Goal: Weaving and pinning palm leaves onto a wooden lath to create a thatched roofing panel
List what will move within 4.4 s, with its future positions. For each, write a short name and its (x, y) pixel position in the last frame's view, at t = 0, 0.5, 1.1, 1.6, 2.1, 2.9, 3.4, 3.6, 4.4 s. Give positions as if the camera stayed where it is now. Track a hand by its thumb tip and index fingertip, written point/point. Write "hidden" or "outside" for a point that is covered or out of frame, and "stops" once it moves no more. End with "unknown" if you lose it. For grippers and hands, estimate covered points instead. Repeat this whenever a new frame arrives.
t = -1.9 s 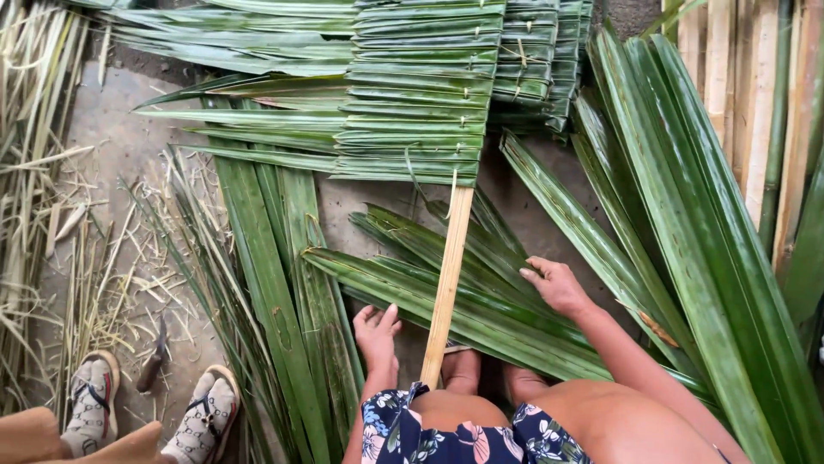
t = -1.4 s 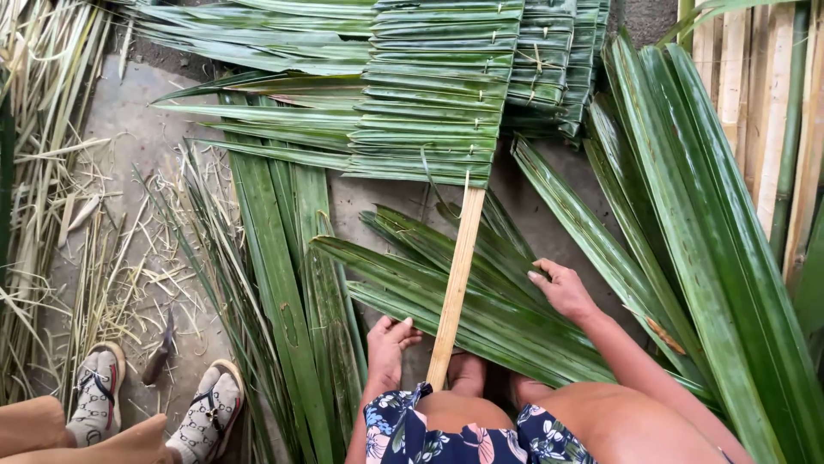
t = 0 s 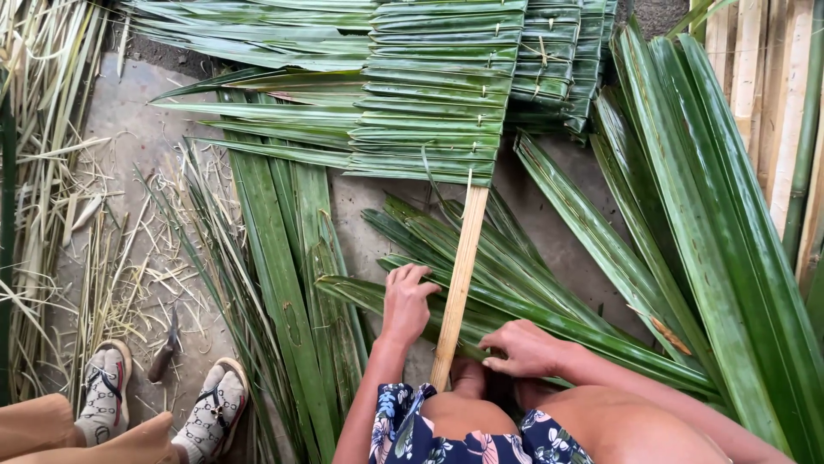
broad ribbed palm leaf: (483, 338) (481, 342) (517, 334) stops
narrow dark palm leaf: hidden hidden hidden hidden hidden (576, 253) outside outside (781, 189)
flat green palm leaf: (515, 303) (507, 308) (496, 294) (503, 292) (804, 178) hidden hidden hidden hidden
left hand: (422, 290)/(439, 292) (410, 314)/(429, 311) (413, 270)/(418, 242) (403, 269)/(410, 248) (412, 328)/(416, 311) (544, 348)/(550, 338) (540, 364)/(550, 357) (486, 335)/(500, 327) (382, 341)/(382, 323)
right hand: (491, 366)/(486, 356) (481, 315)/(481, 282) (472, 288)/(479, 286) (474, 291)/(486, 286) (757, 259)/(789, 257) (542, 250)/(552, 252) outside outside (727, 186)/outside

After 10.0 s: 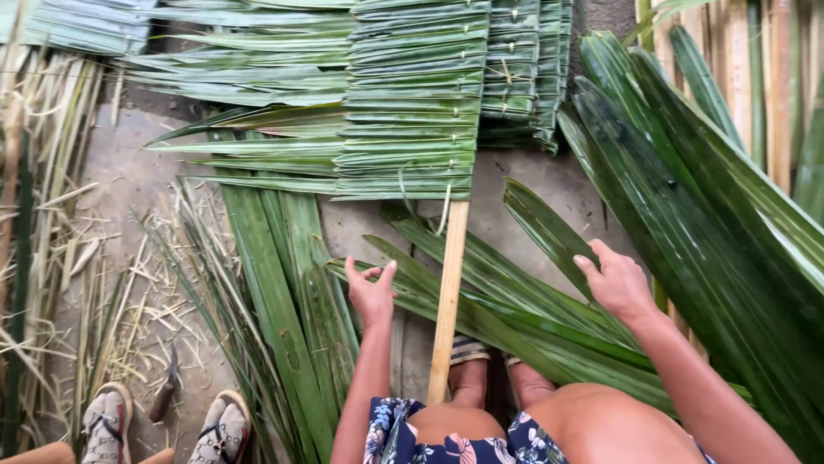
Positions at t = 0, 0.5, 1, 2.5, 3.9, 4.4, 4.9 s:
pair of long green palm leaves: hidden hidden hidden hidden outside (681, 422) (672, 436)
palm leaf with brown patch: (592, 273) (536, 300) (521, 284) hidden hidden hidden hidden
left hand: (392, 266)/(352, 258) (405, 272)/(381, 270) (392, 278)/(387, 280) unknown
right hand: (576, 262)/(585, 250) (499, 304)/(499, 296) (500, 294)/(483, 280) (764, 301)/(706, 247) outside (682, 409)/(707, 370) (679, 398)/(706, 366)

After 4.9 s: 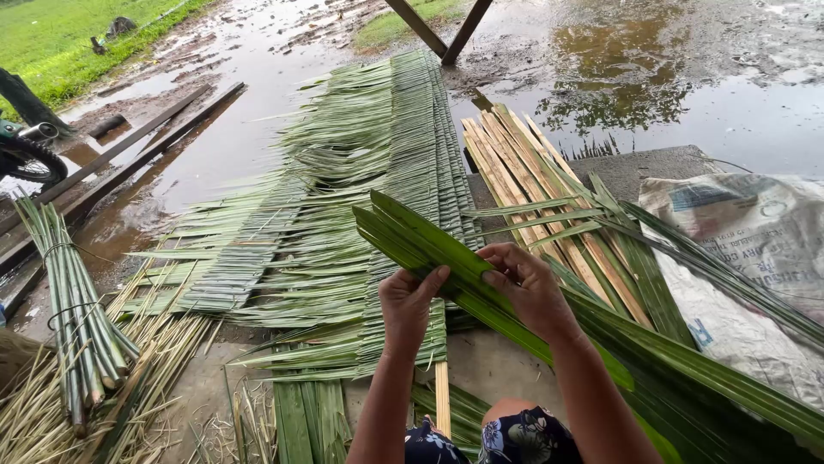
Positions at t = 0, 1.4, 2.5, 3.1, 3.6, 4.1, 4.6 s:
pair of long green palm leaves: (483, 286) (487, 308) (452, 253) (450, 307) (473, 352) (478, 338) (471, 328)
left hand: (447, 267)/(443, 274) (400, 270)/(394, 274) (351, 260)/(342, 260) (364, 322)/(350, 319) (395, 351)/(388, 368) (395, 336)/(386, 348) (392, 327)/(385, 340)
right hand: (484, 277)/(480, 255) (485, 291)/(486, 294) (452, 261)/(453, 251) (452, 313)/(442, 300) (449, 347)/(451, 344) (448, 329)/(450, 327) (446, 320)/(448, 317)

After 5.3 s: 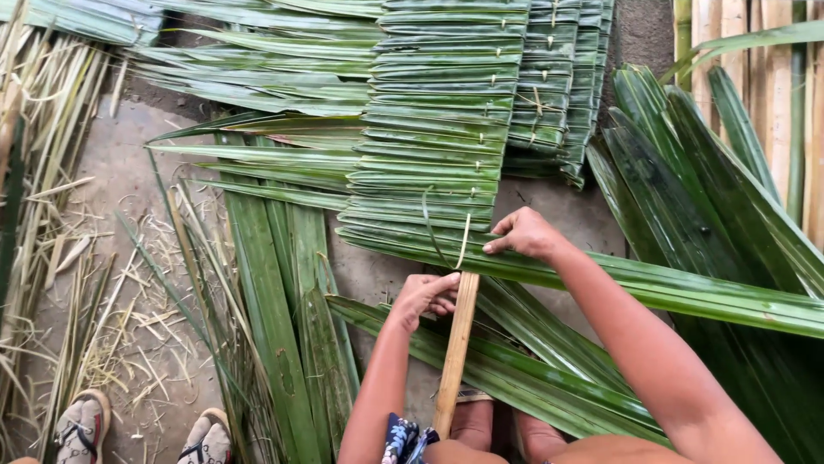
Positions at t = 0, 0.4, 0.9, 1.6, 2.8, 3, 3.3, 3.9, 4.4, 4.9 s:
pair of long green palm leaves: (515, 264) (514, 264) (517, 264) (509, 263) (515, 263) (514, 266) (511, 266) (508, 264) (496, 262) (451, 250)
left hand: (459, 275)/(456, 285) (443, 236)/(446, 247) (458, 240)/(445, 242) (466, 238)/(451, 238) (465, 237)/(452, 242) (462, 239)/(451, 245) (458, 241)/(447, 247) (460, 242)/(446, 244) (458, 240)/(446, 243) (448, 245)/(445, 250)
right hand: (487, 251)/(491, 242) (488, 250)/(492, 243) (486, 251)/(490, 243) (492, 252)/(494, 243) (490, 253)/(491, 244) (487, 255)/(489, 245) (486, 251)/(492, 237) (500, 275)/(504, 252) (469, 247)/(481, 242) (458, 243)/(463, 241)

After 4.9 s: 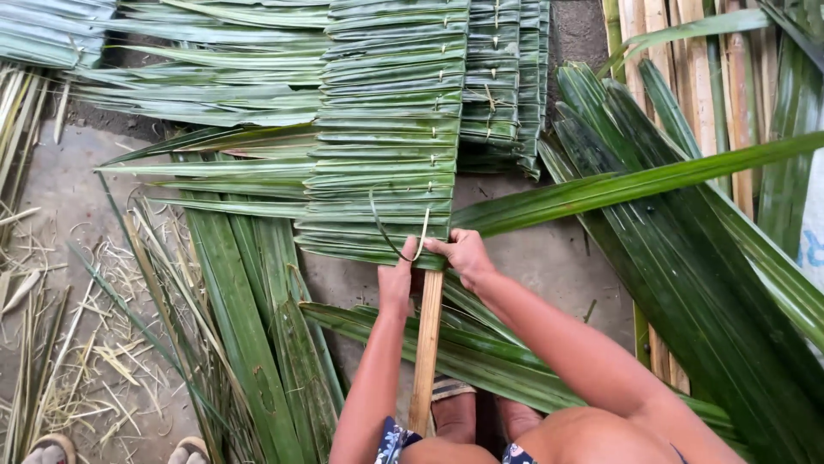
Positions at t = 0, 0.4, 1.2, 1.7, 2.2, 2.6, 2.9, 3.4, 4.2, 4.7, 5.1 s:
pair of long green palm leaves: (418, 250) (394, 255) (364, 251) (358, 257) (356, 256) (359, 259) (363, 255) (362, 249) stops
left hand: (414, 245)/(413, 251) (365, 258)/(379, 249) (407, 239)/(415, 249) (407, 239)/(408, 245) (408, 241)/(411, 248) (409, 240)/(410, 248) (410, 241)/(412, 249) (412, 231)/(416, 243) (416, 230)/(416, 245) (417, 229)/(415, 245) (418, 234)/(418, 251)
right hand: (425, 243)/(431, 240) (418, 245)/(423, 242) (419, 244)/(424, 241) (425, 237)/(433, 232) (441, 224)/(436, 216) (451, 234)/(455, 230) (436, 274)/(431, 274) (439, 261)/(432, 263) (442, 238)/(441, 239) (442, 239)/(443, 240) (435, 269)/(441, 260)

